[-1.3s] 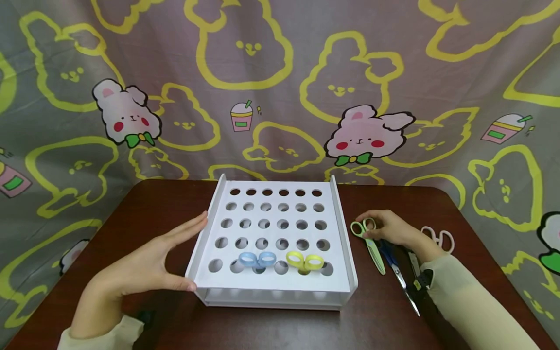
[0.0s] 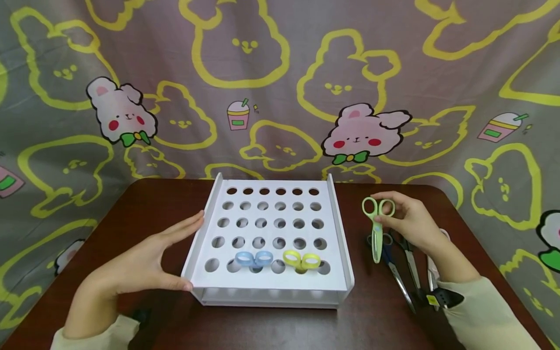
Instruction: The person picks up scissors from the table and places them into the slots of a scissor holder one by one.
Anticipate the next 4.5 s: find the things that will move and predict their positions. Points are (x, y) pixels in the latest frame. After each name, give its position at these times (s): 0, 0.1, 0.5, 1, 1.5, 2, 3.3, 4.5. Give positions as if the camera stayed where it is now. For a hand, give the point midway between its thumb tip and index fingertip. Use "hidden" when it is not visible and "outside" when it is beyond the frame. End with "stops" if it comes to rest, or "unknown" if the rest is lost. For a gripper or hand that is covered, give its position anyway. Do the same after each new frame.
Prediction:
light green scissors: (378, 224) (378, 222) (383, 210) (376, 200) (354, 190) (327, 181) (258, 197) (257, 223)
right hand: (373, 208) (374, 207) (380, 195) (374, 183) (351, 174) (321, 165) (251, 189) (253, 223)

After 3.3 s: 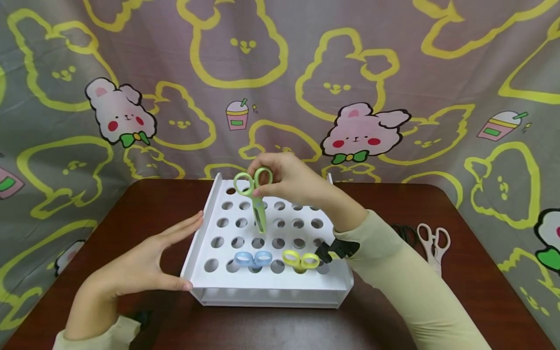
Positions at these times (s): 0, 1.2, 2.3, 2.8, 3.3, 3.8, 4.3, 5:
light green scissors: (256, 197) (256, 223) (257, 237) stops
right hand: (250, 189) (252, 223) (258, 240) (257, 243) (254, 237) (261, 220) (285, 215) (337, 217)

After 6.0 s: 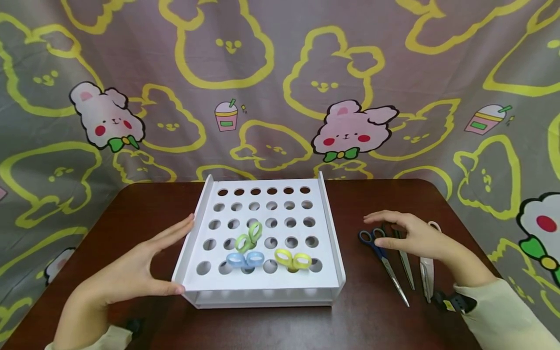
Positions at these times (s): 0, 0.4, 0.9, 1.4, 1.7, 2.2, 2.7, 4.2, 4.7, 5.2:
black-handled scissors: (403, 254) (403, 254) (403, 254) (402, 249) (401, 249) (401, 248) (403, 244) (404, 245) (408, 240) (406, 232)
right hand: (370, 233) (377, 233) (384, 230) (385, 230) (385, 231) (385, 231) (388, 225) (400, 218) (408, 214) (407, 206)

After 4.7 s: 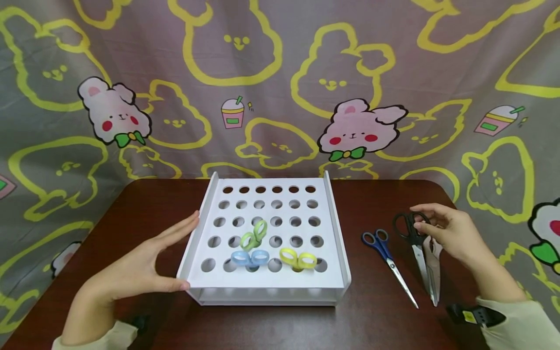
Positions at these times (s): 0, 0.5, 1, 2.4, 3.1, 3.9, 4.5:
black-handled scissors: (415, 242) (414, 234) (403, 229) (380, 202) (356, 200) (322, 206) (306, 220)
right hand: (415, 215) (414, 208) (408, 203) (406, 175) (385, 175) (341, 185) (317, 204)

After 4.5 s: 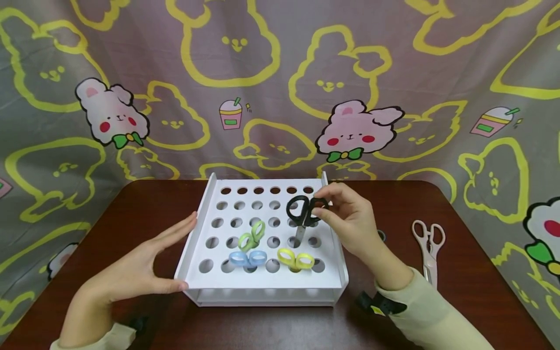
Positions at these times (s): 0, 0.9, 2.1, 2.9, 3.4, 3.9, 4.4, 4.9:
black-handled scissors: (304, 221) (298, 228) (295, 235) stops
dark blue-handled scissors: (382, 236) (382, 236) (382, 236) (382, 236) (382, 236) (382, 236) (390, 263) (388, 261)
right hand: (315, 205) (304, 218) (299, 227) (328, 219) (370, 219) (376, 231) (372, 241) (369, 243)

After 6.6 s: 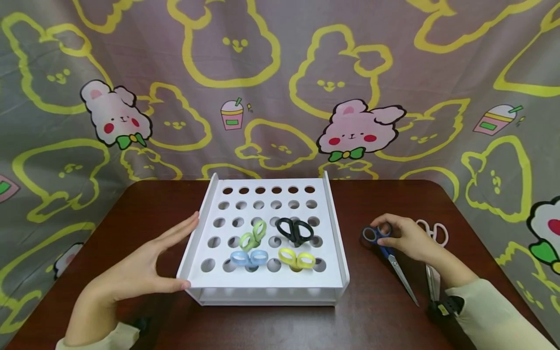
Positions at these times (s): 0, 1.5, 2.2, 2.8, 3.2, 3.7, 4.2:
dark blue-handled scissors: (388, 256) (379, 235) (371, 216) (364, 201) (362, 184) (344, 173) (312, 163)
right hand: (374, 235) (373, 212) (368, 192) (365, 173) (367, 156) (350, 143) (314, 137)

